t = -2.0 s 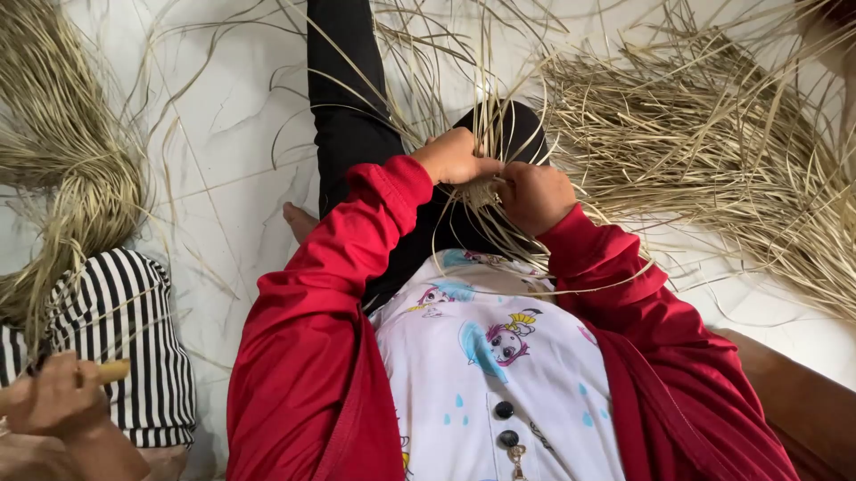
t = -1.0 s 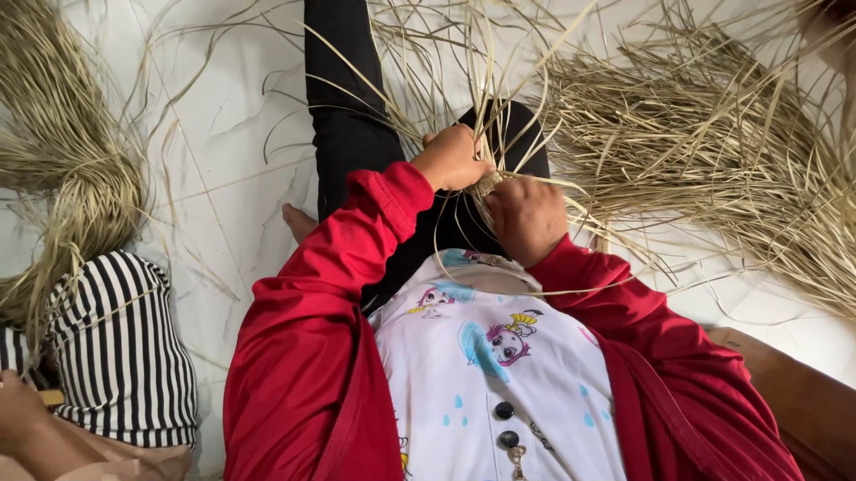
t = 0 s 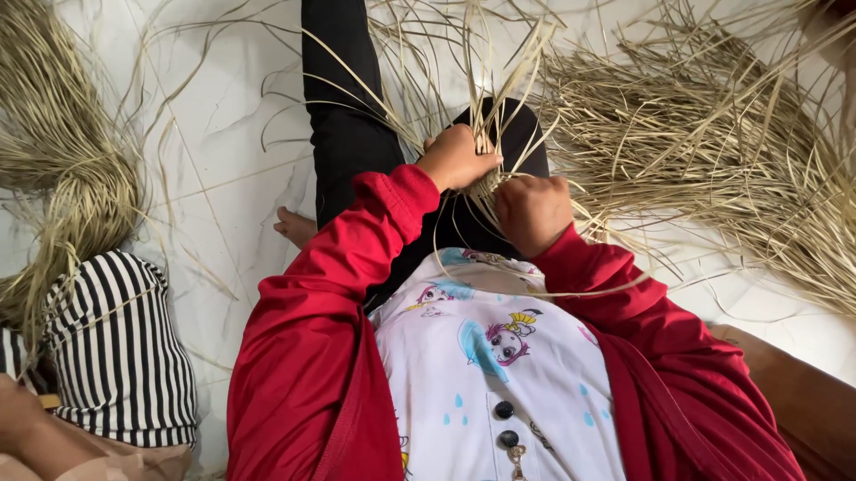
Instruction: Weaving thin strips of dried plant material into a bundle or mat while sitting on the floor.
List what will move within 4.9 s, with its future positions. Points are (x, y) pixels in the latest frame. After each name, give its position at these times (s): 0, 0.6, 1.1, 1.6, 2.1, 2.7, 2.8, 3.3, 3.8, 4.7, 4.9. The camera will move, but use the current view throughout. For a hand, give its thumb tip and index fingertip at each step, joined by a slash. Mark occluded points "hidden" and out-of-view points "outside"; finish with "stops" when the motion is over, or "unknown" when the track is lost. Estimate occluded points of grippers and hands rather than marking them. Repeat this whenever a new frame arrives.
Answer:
partly woven bundle of dried strips: (487, 178) (490, 173) (490, 174) (490, 173) (489, 164) (483, 150) (481, 148) (486, 147) (481, 120) (485, 172) (486, 190)
left hand: (501, 161)/(477, 156) (496, 161)/(490, 160) (505, 153)/(483, 165) (505, 155)/(480, 154) (498, 156)/(479, 159) (493, 153)/(480, 158) (492, 163)/(485, 155) (494, 108)/(481, 104) (449, 67)/(449, 76) (445, 108)/(480, 115) (479, 100)/(500, 87)
right hand: (495, 193)/(504, 199) (496, 181)/(511, 173) (499, 174)/(508, 180) (507, 175)/(509, 176) (495, 201)/(496, 188) (486, 220)/(485, 217) (526, 154)/(538, 172) (439, 186)/(450, 148) (486, 161)/(475, 174) (500, 209)/(506, 231) (504, 231)/(516, 247)

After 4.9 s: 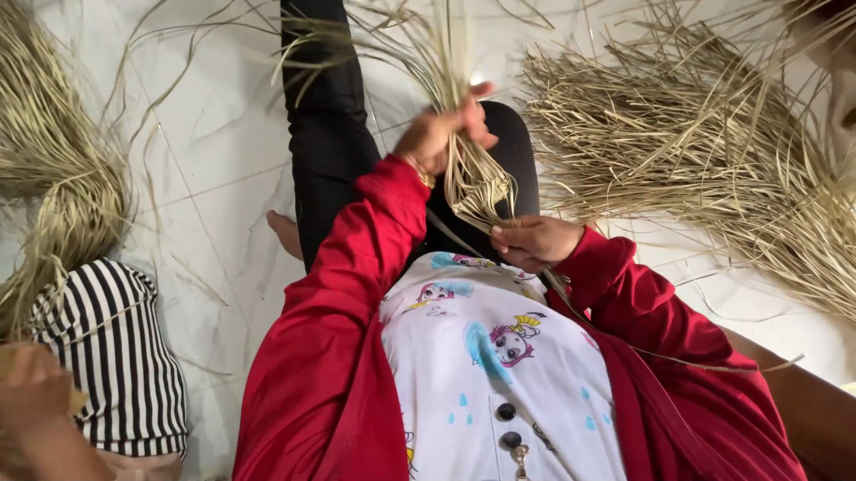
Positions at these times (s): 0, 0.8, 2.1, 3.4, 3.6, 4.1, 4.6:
partly woven bundle of dried strips: (479, 191) (435, 227) (464, 196) (440, 145) (438, 144) (411, 118) (450, 166)
left hand: (470, 101)/(492, 87) (340, 117)/(361, 123) outside (409, 149)/(418, 166) (404, 139)/(419, 152) (373, 119)/(379, 124) (440, 164)/(440, 168)
right hand: (497, 231)/(510, 248) (578, 279)/(578, 193) (492, 235)/(490, 238) (451, 199)/(450, 220) (454, 198)/(451, 218) (539, 254)/(548, 247) (589, 153)/(587, 139)

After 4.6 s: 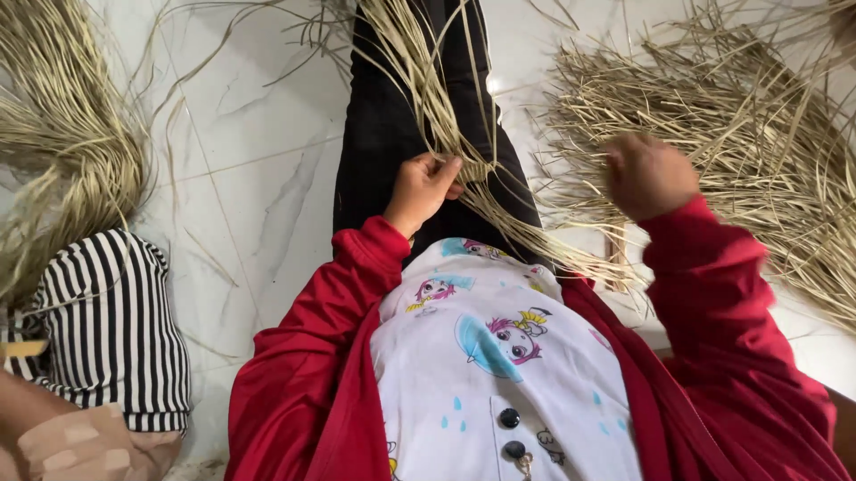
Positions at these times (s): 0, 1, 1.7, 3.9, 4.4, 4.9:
partly woven bundle of dried strips: (468, 167) (453, 154) (464, 156) (485, 160) stops
left hand: (458, 164)/(457, 168) (469, 164)/(437, 144) (467, 178)/(443, 146) (483, 166)/(478, 164) (508, 145)/(493, 153) (509, 160)/(490, 174)
right hand: (610, 163)/(608, 149) (469, 173)/(474, 172) (474, 173)/(488, 166) (455, 19)/(484, 25) (512, 164)/(503, 181) (499, 180)/(492, 190)

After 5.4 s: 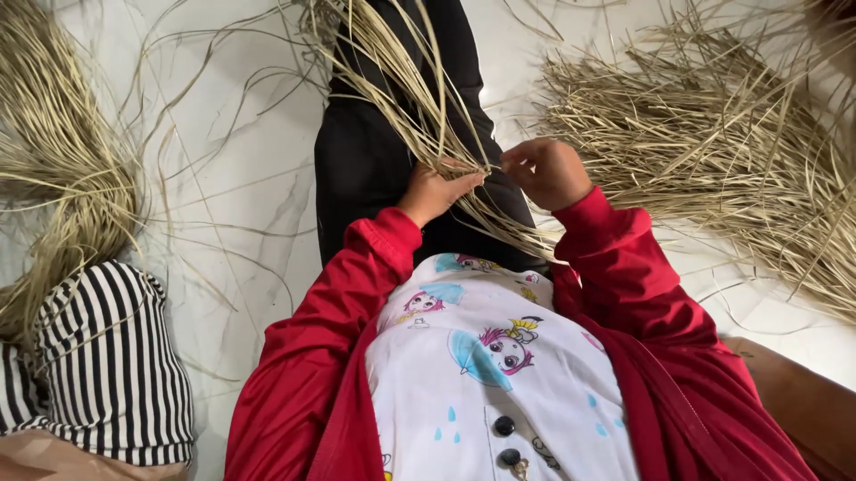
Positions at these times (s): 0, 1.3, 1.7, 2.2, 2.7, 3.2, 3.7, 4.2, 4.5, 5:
left hand: (486, 181)/(475, 177) (475, 166)/(466, 165) (471, 159)/(466, 160) (471, 159)/(465, 159) (480, 170)/(463, 167) (476, 171)/(464, 167) (474, 174)/(464, 169) (478, 173)/(472, 165) (475, 176)/(470, 142) (476, 178)/(467, 160)
right hand: (511, 171)/(504, 167) (485, 173)/(488, 173) (488, 172)/(486, 164) (487, 172)/(482, 161) (487, 167)/(482, 160) (487, 165)/(482, 161) (491, 146)/(492, 141) (482, 156)/(484, 150) (467, 164)/(477, 163) (475, 159)/(471, 157)

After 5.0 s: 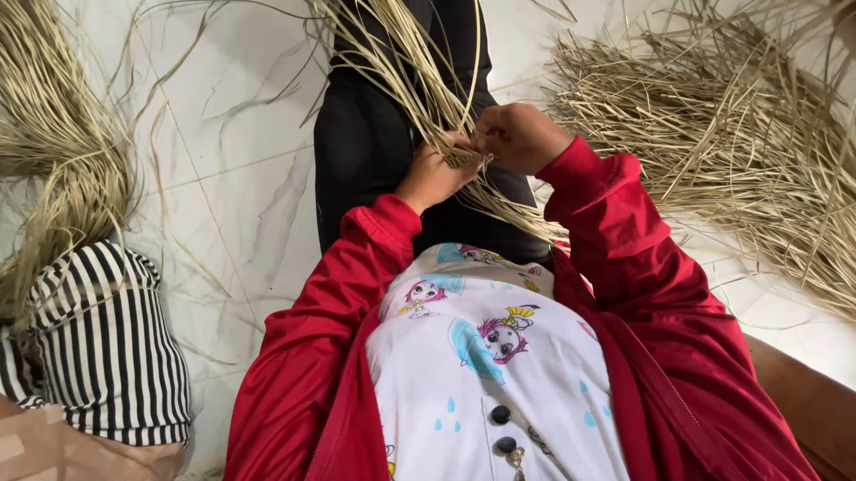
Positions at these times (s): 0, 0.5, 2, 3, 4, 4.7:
left hand: (483, 167)/(474, 148) (485, 166)/(480, 157) (493, 164)/(478, 159) (490, 158)/(477, 155) (458, 186)/(455, 178) (476, 156)/(478, 160)
right hand: (483, 147)/(478, 144) (474, 149)/(471, 147) (479, 188)/(490, 193) (464, 172)/(461, 170) (514, 152)/(488, 119) (509, 155)/(486, 126)

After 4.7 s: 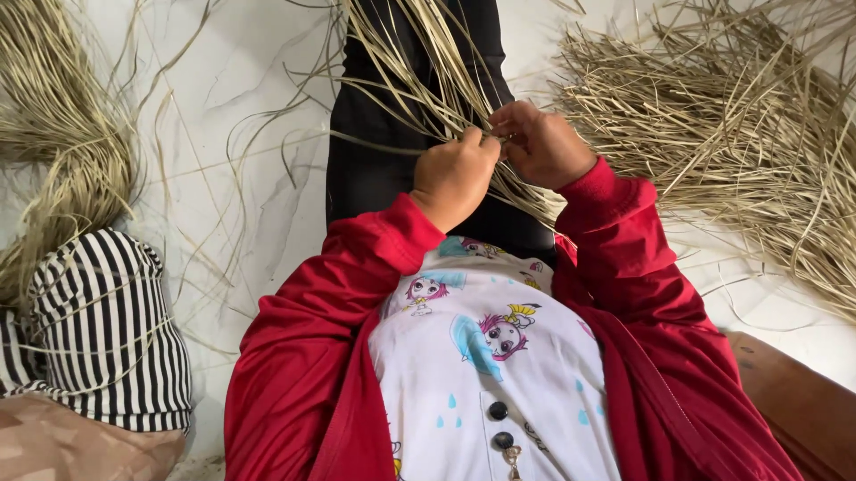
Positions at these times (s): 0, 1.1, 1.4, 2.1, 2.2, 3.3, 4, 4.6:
left hand: (483, 150)/(485, 154) (467, 164)/(469, 161) (468, 158)/(457, 141) (489, 148)/(464, 163) (487, 152)/(470, 155) (477, 148)/(468, 146) (464, 147)/(453, 144) (471, 152)/(461, 151)
right hand: (516, 150)/(494, 119) (508, 139)/(502, 136) (509, 138)/(502, 137) (501, 144)/(495, 143) (500, 141)/(496, 144) (494, 150)/(496, 151) (506, 144)/(499, 127) (493, 150)/(493, 144)

